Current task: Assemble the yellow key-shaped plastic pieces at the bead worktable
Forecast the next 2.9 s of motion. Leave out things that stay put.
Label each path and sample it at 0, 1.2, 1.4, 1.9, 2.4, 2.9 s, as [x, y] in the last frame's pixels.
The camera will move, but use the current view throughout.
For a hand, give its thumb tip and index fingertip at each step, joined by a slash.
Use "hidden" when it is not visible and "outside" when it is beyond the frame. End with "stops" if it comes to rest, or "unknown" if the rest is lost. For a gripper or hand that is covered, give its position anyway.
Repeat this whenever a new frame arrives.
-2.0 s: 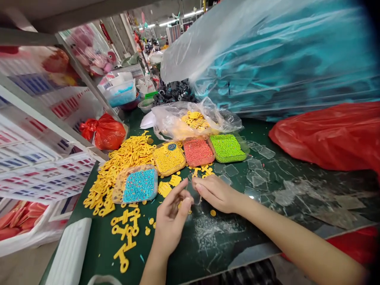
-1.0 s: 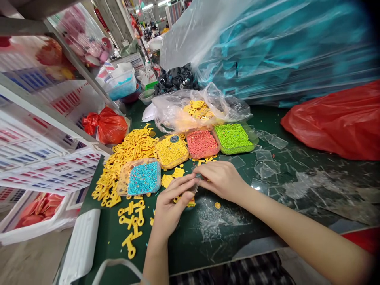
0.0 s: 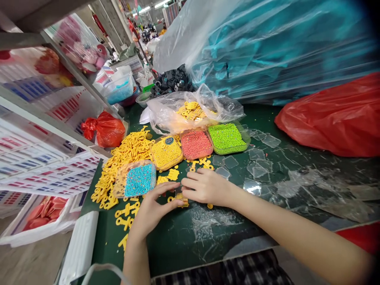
left hand: [184, 201]/[181, 185] [182, 208]/[183, 192] [181, 208]/[183, 192] [181, 206]/[183, 194] [181, 206]/[184, 190] [182, 208]/[177, 179]
right hand: [183, 190]/[187, 193] [187, 208]/[188, 194] [187, 209]/[187, 194] [185, 207]/[187, 197] [185, 208]/[185, 196] [180, 197]/[185, 198]

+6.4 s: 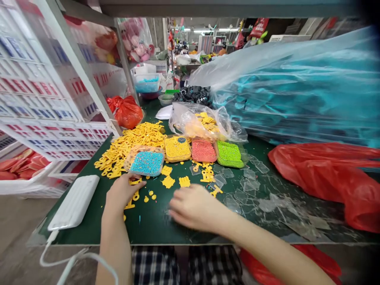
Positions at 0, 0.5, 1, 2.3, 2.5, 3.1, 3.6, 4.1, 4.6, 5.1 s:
yellow grooved square plate: [185, 182] [183, 182] [181, 188] [177, 193] [177, 193] [177, 193] [177, 193] [179, 190] [183, 184] [180, 195]
yellow key-shaped plastic piece: hidden hidden [154, 200] [154, 200] [154, 200] [154, 200] [154, 200] [154, 200] [154, 200] [151, 187]
left hand: [144, 181]/[139, 181] [151, 187]/[148, 186] [165, 185]/[166, 188] [157, 173]/[160, 173] [137, 167]/[142, 166] [110, 176]/[118, 171] [161, 183]/[164, 186] [162, 202]/[165, 190] [164, 197]/[164, 183] [158, 189]/[159, 183]
right hand: [168, 219]/[176, 215] [181, 188]/[185, 181] [178, 195]/[183, 188] [148, 271]/[136, 239] [159, 236]/[139, 219] [136, 181]/[125, 163] [179, 184]/[172, 181] [176, 199]/[175, 187] [182, 182]/[180, 181] [179, 190]/[171, 192]

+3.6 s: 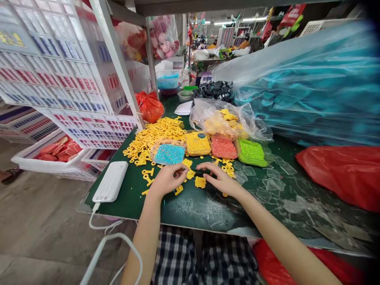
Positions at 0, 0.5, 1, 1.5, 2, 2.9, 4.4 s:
yellow grooved square plate: [200, 182] [201, 180] [205, 175] [203, 184] [202, 187] [203, 188] [199, 189]
yellow key-shaped plastic piece: [179, 189] [179, 189] [179, 189] [175, 175] [196, 182] [198, 185] [191, 188]
left hand: [187, 171]/[188, 174] [185, 188]/[188, 179] [187, 184]/[186, 173] [182, 177]/[182, 172] [195, 181]/[199, 182] [201, 188]/[202, 190] [177, 150]/[173, 155]
right hand: [202, 174]/[195, 171] [198, 188]/[197, 177] [205, 173]/[202, 172] [202, 180]/[195, 181] [196, 198]/[204, 185] [206, 196]/[207, 186] [203, 193]/[203, 186]

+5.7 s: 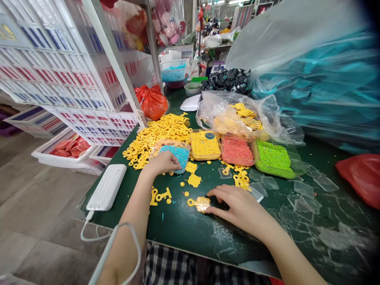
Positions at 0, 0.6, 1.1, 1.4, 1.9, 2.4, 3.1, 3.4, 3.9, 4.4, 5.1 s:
left hand: [180, 169]/[177, 173] [210, 188]/[207, 191] [211, 198]/[208, 200] [210, 198]/[208, 202] [205, 194]/[208, 196] [208, 200]/[211, 203] [186, 164]/[183, 163] [207, 144]/[202, 145] [210, 152]/[209, 153] [217, 151]/[213, 151] [209, 201]/[207, 201]
right hand: [205, 208]/[208, 200] [207, 220]/[209, 203] [208, 212]/[213, 204] [207, 212]/[211, 202] [206, 215]/[211, 202] [207, 212]/[212, 202] [215, 195]/[220, 198] [217, 192]/[221, 195] [221, 191]/[222, 195] [223, 193]/[222, 197] [209, 209]/[213, 206]

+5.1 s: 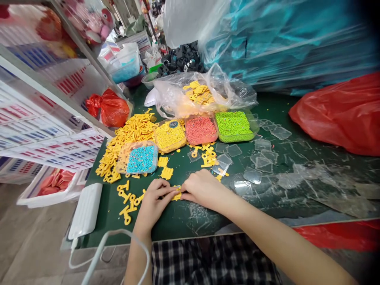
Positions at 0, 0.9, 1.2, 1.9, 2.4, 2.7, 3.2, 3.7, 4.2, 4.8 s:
left hand: [178, 190]/[180, 191] [171, 185]/[173, 183] [173, 184]/[175, 182] [199, 134]/[201, 135] [197, 138]/[195, 140] [205, 130]/[201, 133] [177, 190]/[177, 193] [180, 195]/[183, 194] [174, 191]/[177, 189] [172, 190]/[176, 187]
right hand: [181, 197]/[186, 193] [180, 198]/[187, 193] [177, 191]/[185, 186] [180, 180]/[185, 182] [179, 181]/[184, 182] [180, 183]/[184, 183] [182, 204]/[185, 198] [182, 202]/[186, 197] [184, 199]/[183, 196] [180, 193]/[182, 193]

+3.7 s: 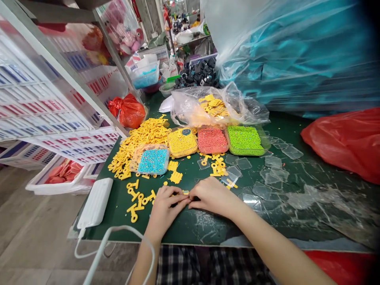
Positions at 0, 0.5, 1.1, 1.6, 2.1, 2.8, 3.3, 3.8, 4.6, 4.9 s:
left hand: [189, 199]/[191, 199] [183, 194]/[186, 193] [182, 193]/[185, 191] [181, 193]/[183, 191] [208, 149]/[205, 151] [257, 145]/[258, 145] [255, 145]/[254, 146] [257, 132]/[248, 135] [179, 196]/[180, 198] [186, 205]/[187, 205]
right hand: [189, 206]/[193, 202] [192, 203]/[190, 201] [188, 197]/[190, 198] [186, 199]/[187, 199] [186, 180]/[191, 181] [188, 165]/[188, 156] [188, 165]/[188, 156] unknown

